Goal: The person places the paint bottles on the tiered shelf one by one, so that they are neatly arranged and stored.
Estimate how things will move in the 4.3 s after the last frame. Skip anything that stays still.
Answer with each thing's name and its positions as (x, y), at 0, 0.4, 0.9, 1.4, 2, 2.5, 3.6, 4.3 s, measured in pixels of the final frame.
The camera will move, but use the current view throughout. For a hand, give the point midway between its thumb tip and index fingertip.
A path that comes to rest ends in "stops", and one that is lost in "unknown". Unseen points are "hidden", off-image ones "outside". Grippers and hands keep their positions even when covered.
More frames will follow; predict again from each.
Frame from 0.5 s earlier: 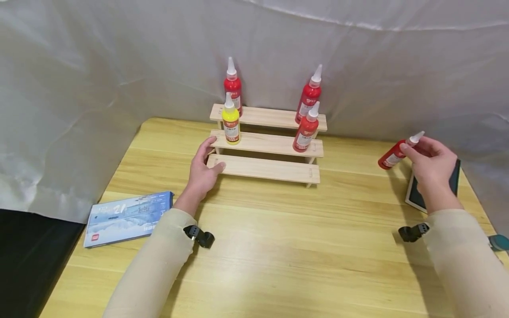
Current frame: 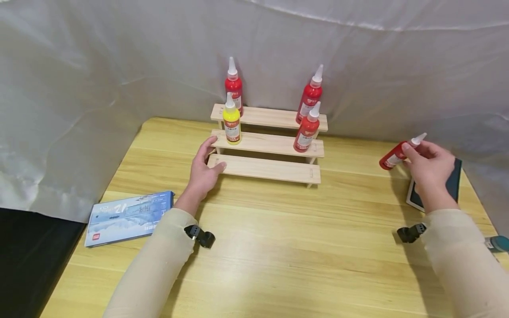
red paint bottle with white nozzle: (398, 154) (396, 157) (379, 162) (358, 164) (326, 164) (302, 160) (265, 154) (264, 153)
right hand: (409, 142) (410, 146) (394, 152) (370, 154) (336, 152) (309, 146) (265, 142) (264, 143)

